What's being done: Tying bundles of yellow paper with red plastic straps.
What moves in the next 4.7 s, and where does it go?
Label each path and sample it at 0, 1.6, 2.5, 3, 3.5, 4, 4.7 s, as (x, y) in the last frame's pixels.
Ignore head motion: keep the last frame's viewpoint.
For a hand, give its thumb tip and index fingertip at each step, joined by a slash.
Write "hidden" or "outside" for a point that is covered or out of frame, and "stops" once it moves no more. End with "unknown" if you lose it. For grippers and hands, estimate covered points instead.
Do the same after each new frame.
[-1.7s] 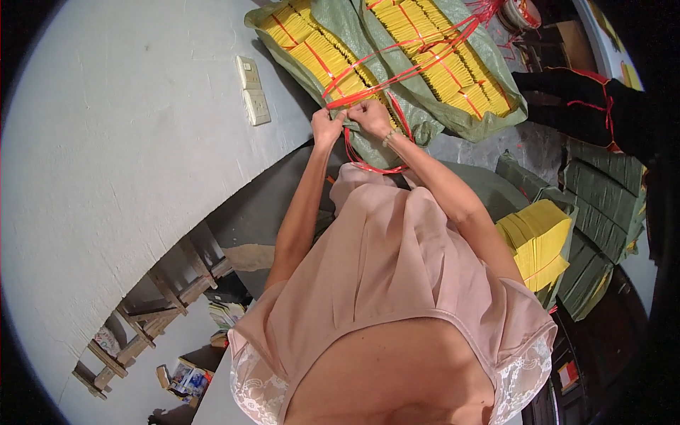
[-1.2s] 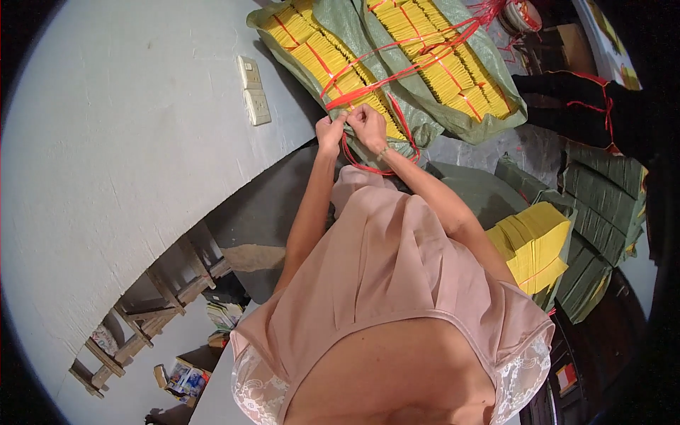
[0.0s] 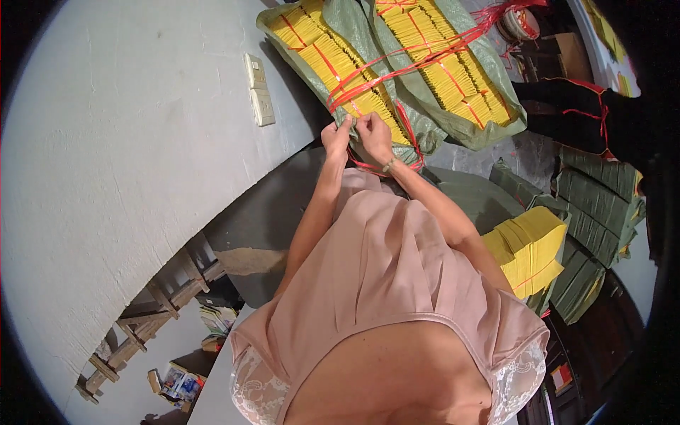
red plastic strap: (356, 91) (383, 76) (372, 79) (388, 82) (409, 88) (412, 96) (440, 137)
left hand: (348, 115)/(350, 119) (379, 88)/(383, 90) (393, 112)/(392, 112) (401, 109)/(401, 106) (372, 74)/(397, 76) (485, 114)/(483, 117) (399, 103)/(390, 63)
right hand: (359, 119)/(364, 121) (399, 89)/(415, 79) (378, 89)/(378, 100) (408, 66)/(410, 74) (441, 88)/(435, 104) (457, 93)/(428, 97) (433, 95)/(432, 112)

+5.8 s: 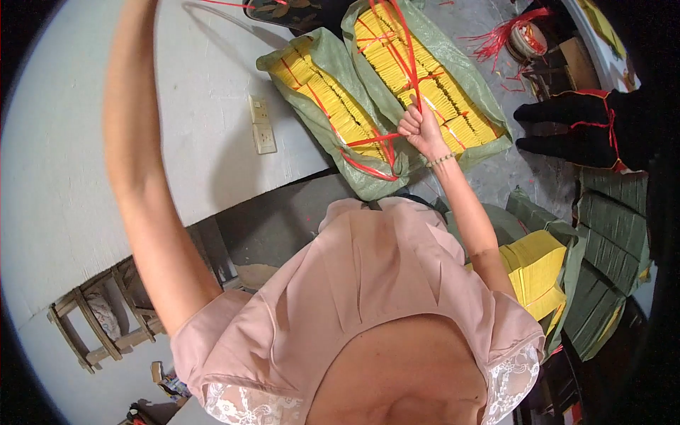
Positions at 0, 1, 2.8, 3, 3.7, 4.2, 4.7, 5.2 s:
red plastic strap: (412, 85) (343, 73) (383, 85) (384, 85) (379, 107) (380, 107) (377, 107) (370, 91)
green woven sack of yellow paper: (331, 108) (331, 108) (341, 106) stops
right hand: (417, 96)/(422, 121) (350, 117)/(347, 119) (384, 95)/(380, 107) (384, 97)/(379, 108) (383, 125)/(397, 114) (380, 136)/(381, 135) (372, 122)/(382, 119) (368, 105)/(370, 109)

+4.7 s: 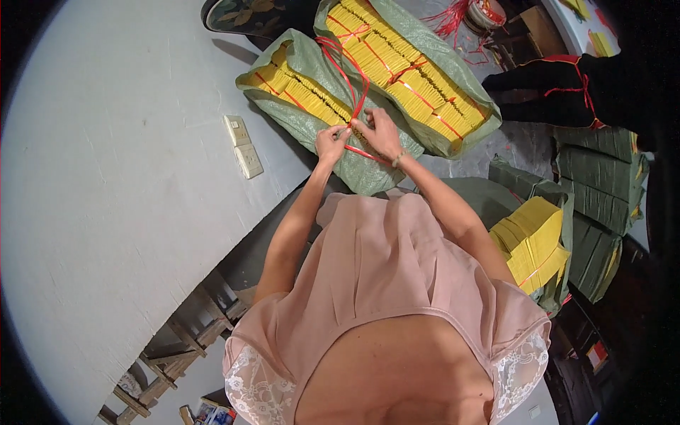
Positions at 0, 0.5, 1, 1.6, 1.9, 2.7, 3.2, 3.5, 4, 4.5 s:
red plastic strap: (359, 104) (351, 89) (344, 95) (348, 93) (348, 99) (348, 96) (349, 96) (349, 95) (351, 96) (356, 88)
left hand: (350, 132)/(344, 129) (361, 127)/(358, 123) (353, 112)/(357, 121) (361, 104)/(358, 114) (364, 104)/(361, 112) (366, 110)/(362, 111) (367, 114)/(366, 114) (366, 113)/(364, 112) (369, 114)/(366, 111) (374, 99)/(373, 103)
right hand: (359, 122)/(367, 116) (353, 105)/(355, 108) (400, 99)/(396, 91) (395, 115)/(391, 108) (399, 111)/(391, 104) (400, 112)/(391, 106) (403, 112)/(393, 107) (406, 111)/(395, 107) (404, 110)/(394, 106) (374, 120)/(385, 93)

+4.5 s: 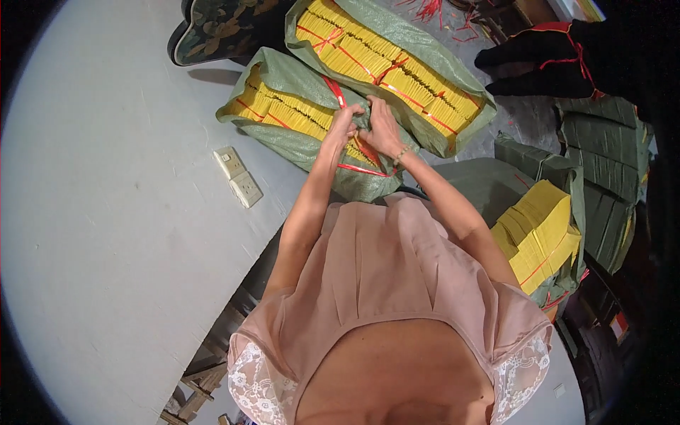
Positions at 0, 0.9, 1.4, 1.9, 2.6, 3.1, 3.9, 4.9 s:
red plastic strap: (339, 98) (335, 99) (359, 97) (363, 93) (349, 97) (342, 96) stops
left hand: (359, 107)/(359, 110) (337, 110)/(338, 110) (355, 113)/(355, 112) (367, 107)/(367, 107) (368, 106)/(370, 110) (371, 105)/(369, 110) (368, 108)/(369, 110) (365, 104)/(366, 104)
right hand: (362, 129)/(369, 99) (370, 102)/(372, 103) (373, 105)/(372, 105) (375, 103)/(377, 107) (378, 115)/(377, 106) (382, 112)/(380, 109) (373, 107)/(374, 102) (373, 103)/(372, 104)

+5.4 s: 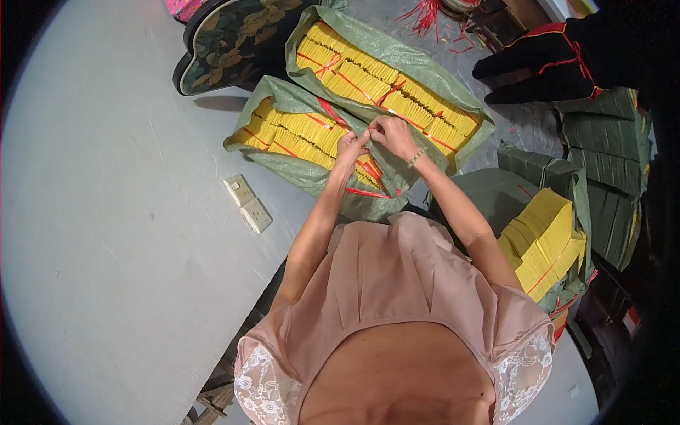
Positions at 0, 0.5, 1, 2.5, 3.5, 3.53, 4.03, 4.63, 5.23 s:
red plastic strap: (340, 120) (340, 121) (339, 123) (378, 133) (393, 156) (395, 157) (442, 142) (566, 215) (437, 86)
green woven sack of yellow paper: (314, 145) (313, 143) (313, 143) (315, 145) (291, 228) stops
left hand: (367, 132)/(369, 132) (365, 130)/(367, 132) (365, 131)/(364, 124) (365, 134)/(364, 128) (351, 109)/(382, 112) (352, 103)/(384, 108) (572, 320)/(567, 290) unknown
right hand: (373, 132)/(377, 127) (373, 134)/(378, 134) (372, 132)/(377, 133) (379, 137)/(384, 140) (411, 192)/(389, 173) (415, 195)/(391, 175) (532, 91)/(468, 48) (462, 170)/(458, 144) (398, 100)/(393, 123)

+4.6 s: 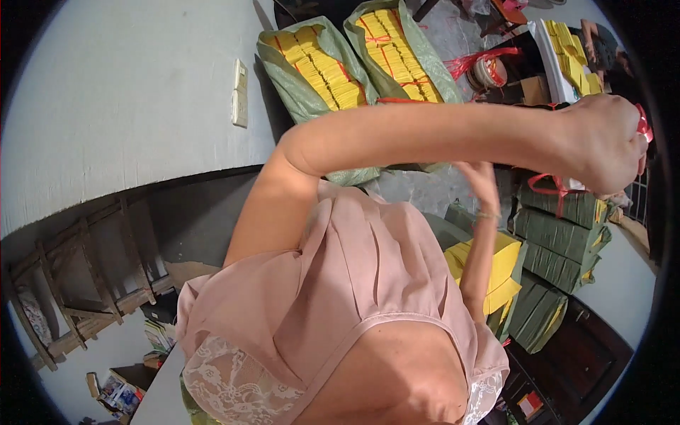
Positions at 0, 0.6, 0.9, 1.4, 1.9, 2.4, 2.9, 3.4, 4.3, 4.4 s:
red plastic strap: (547, 183) (457, 90) (428, 84) (383, 106) (377, 120) (375, 117) (373, 119) (369, 121) (360, 120) (359, 120)
green woven sack of yellow paper: (319, 85) (319, 85) (325, 93) (318, 88) (319, 90) (319, 92) (319, 96) stops
left hand: (633, 156)/(628, 169) (428, 44)/(425, 39) (339, 124)/(337, 108) (340, 111)/(336, 111) (340, 108)/(335, 110) (339, 109)/(335, 107) (342, 141)/(344, 149) (333, 135)/(339, 143) stops
right hand: (449, 157)/(452, 139) (421, 86)/(408, 98) (395, 94)/(392, 102) (361, 115)/(369, 124) (354, 136)/(360, 138) (357, 129)/(365, 143) (352, 127)/(358, 140) (349, 120)/(351, 129) (343, 123)/(344, 122) (343, 123)/(345, 122)

